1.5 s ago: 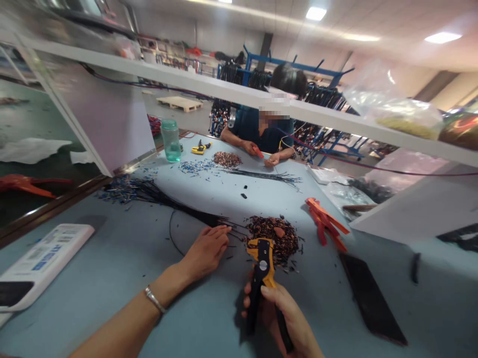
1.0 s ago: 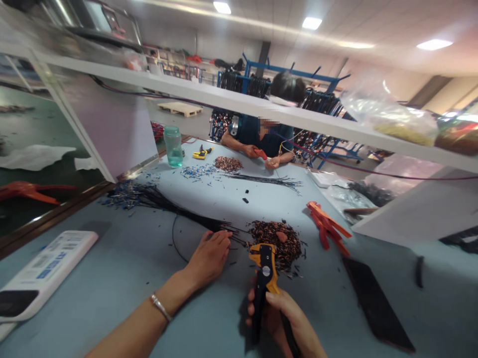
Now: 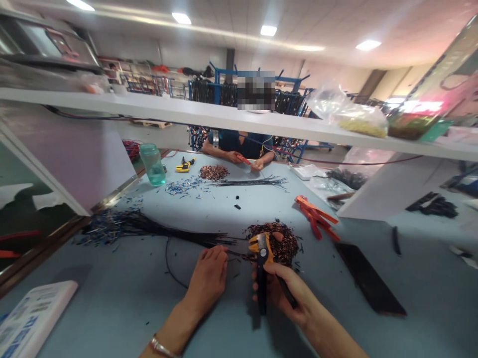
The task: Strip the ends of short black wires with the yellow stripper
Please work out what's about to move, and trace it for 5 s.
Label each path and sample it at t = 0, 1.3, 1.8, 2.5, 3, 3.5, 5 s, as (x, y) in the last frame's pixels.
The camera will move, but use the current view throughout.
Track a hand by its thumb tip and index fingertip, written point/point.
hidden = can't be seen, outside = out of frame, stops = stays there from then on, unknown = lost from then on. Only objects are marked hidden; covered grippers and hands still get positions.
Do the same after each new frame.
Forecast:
yellow and black wire stripper: (264, 265) (281, 283) (292, 286) (309, 291) (311, 288) (321, 283) (288, 308)
short black wire: (180, 283) (176, 288) (179, 289) (181, 286) (204, 288) (200, 285) (192, 282)
left hand: (224, 260)/(230, 262) (217, 256)/(225, 256) (218, 259)/(223, 259) (220, 259)/(225, 257) (249, 279)/(253, 288) (243, 278)/(247, 284) (238, 275)/(237, 287)
right hand: (262, 266)/(258, 268) (277, 292)/(269, 285) unknown

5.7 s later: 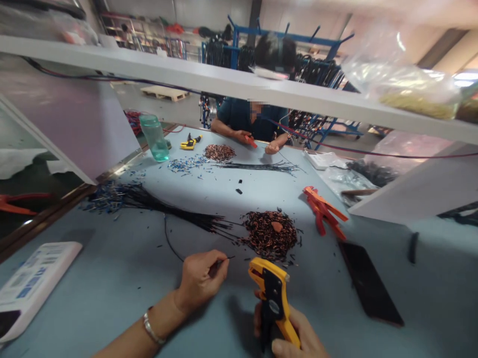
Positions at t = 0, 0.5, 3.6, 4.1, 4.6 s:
yellow and black wire stripper: (274, 309) (272, 269) (266, 276) (262, 279) (258, 282)
short black wire: (181, 259) (192, 258) (188, 246) stops
left hand: (226, 259)/(226, 267) (234, 267)/(239, 273) (224, 251)/(227, 261) (228, 255)/(232, 263) (229, 257)/(231, 266)
right hand: (277, 347)/(259, 314) (260, 285)/(258, 278) (270, 306)/(253, 282) unknown

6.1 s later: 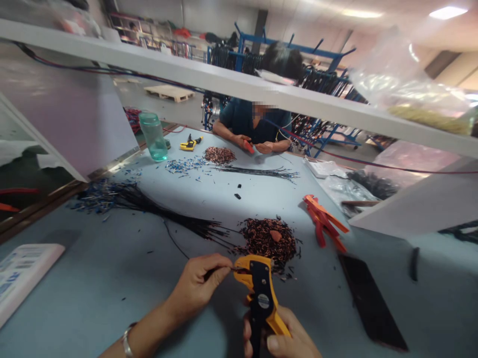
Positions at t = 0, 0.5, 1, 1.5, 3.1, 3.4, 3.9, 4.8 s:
yellow and black wire stripper: (263, 305) (264, 305) (264, 305) (261, 301) (264, 306) (263, 304) (286, 289) (246, 320)
short black wire: (187, 258) (188, 258) (188, 258) (188, 261) (189, 259) (189, 259) (185, 256) (196, 263)
left hand: (229, 267)/(233, 276) (230, 267)/(235, 277) (231, 268)/(235, 277) (232, 270)/(232, 283) (231, 270)/(235, 280) (232, 270)/(234, 279) (226, 261)/(228, 270) (237, 288)/(242, 294)
right hand: (269, 345)/(248, 322) (265, 336)/(248, 315) (265, 337)/(250, 314) (258, 326)/(251, 319) (259, 332)/(253, 323) (257, 329)/(252, 322) (282, 314)/(267, 292) (266, 300)/(259, 286)

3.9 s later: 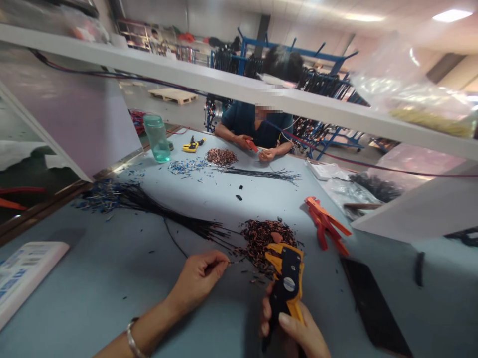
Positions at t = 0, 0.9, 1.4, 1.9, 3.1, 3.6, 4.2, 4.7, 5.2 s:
yellow and black wire stripper: (287, 291) (246, 322) (246, 322) (246, 322) (234, 317) (266, 298) (263, 295) (259, 303) (251, 300)
short black wire: (186, 256) (197, 264) (199, 268) (202, 274) (178, 257) (177, 255) (181, 260) (194, 269) (199, 268)
left hand: (227, 261)/(229, 271) (238, 289)/(242, 295) (239, 292)/(240, 304) (244, 303)/(240, 318) (218, 256)/(220, 262) (217, 253)/(220, 256) (224, 262)/(226, 269) (237, 279)/(239, 289) (248, 286)/(249, 290)
right hand: (282, 316)/(268, 294) (267, 302)/(259, 287) (272, 298)/(265, 300) (264, 304)/(257, 307) (243, 351)/(244, 295) (272, 332)/(259, 292) (271, 353)/(253, 300) (255, 338)/(253, 296) (258, 339)/(254, 281)

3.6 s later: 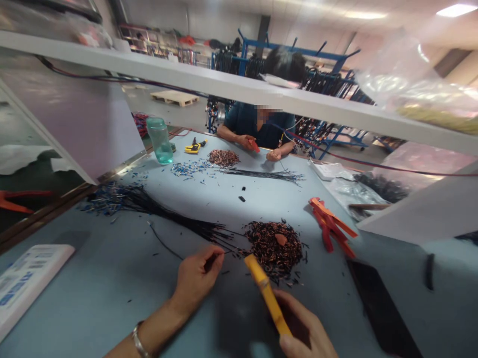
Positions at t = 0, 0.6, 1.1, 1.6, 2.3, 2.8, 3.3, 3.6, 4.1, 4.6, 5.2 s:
yellow and black wire stripper: (272, 301) (269, 299) (264, 306) (256, 303) (259, 297) (289, 291) (269, 299) (265, 302) (265, 304) (264, 306) (266, 309)
short black wire: (181, 258) (185, 263) (198, 272) (203, 271) (206, 274) (201, 262) (196, 258) (199, 259) (200, 260) stops
left hand: (221, 255)/(224, 258) (228, 264)/(230, 271) (241, 282)/(244, 293) (253, 289)/(254, 293) (252, 288)/(257, 295) (237, 271)/(242, 274) (230, 263)/(236, 265) (234, 266)/(239, 272) (234, 267)/(238, 277) (235, 270)/(236, 282) (236, 270)/(238, 282)
right hand: (279, 336)/(264, 295) outside/(259, 304) (261, 342)/(258, 299) (263, 343)/(259, 284) (268, 325)/(258, 295) (278, 317)/(268, 293) (275, 344)/(251, 306) (272, 350)/(250, 311) (269, 350)/(248, 315) (268, 352)/(248, 319) (263, 341)/(253, 322)

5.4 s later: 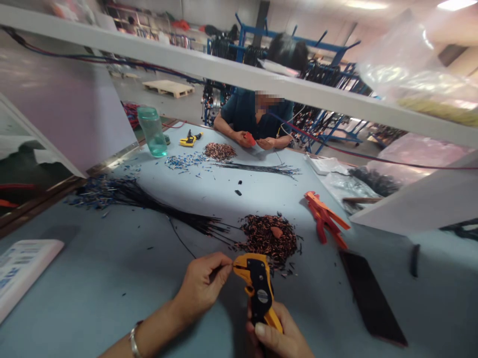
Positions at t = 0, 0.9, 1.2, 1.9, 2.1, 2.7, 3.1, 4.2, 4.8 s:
yellow and black wire stripper: (261, 299) (270, 288) (280, 290) (249, 310) (238, 317) (238, 317) (238, 317) (231, 316) (247, 300)
short black wire: (194, 257) (194, 256) (184, 253) (186, 258) (189, 259) (200, 263) (194, 255) (189, 253) (182, 251)
left hand: (231, 264)/(234, 276) (231, 262)/(234, 272) (221, 252)/(226, 257) (226, 262)/(234, 264) (230, 267)/(237, 270) (241, 283)/(246, 286) (233, 268)/(237, 272) (224, 256)/(226, 259) (216, 248)/(221, 251)
right hand: (257, 326)/(250, 313) (276, 314)/(262, 307) (270, 322)/(262, 300) unknown

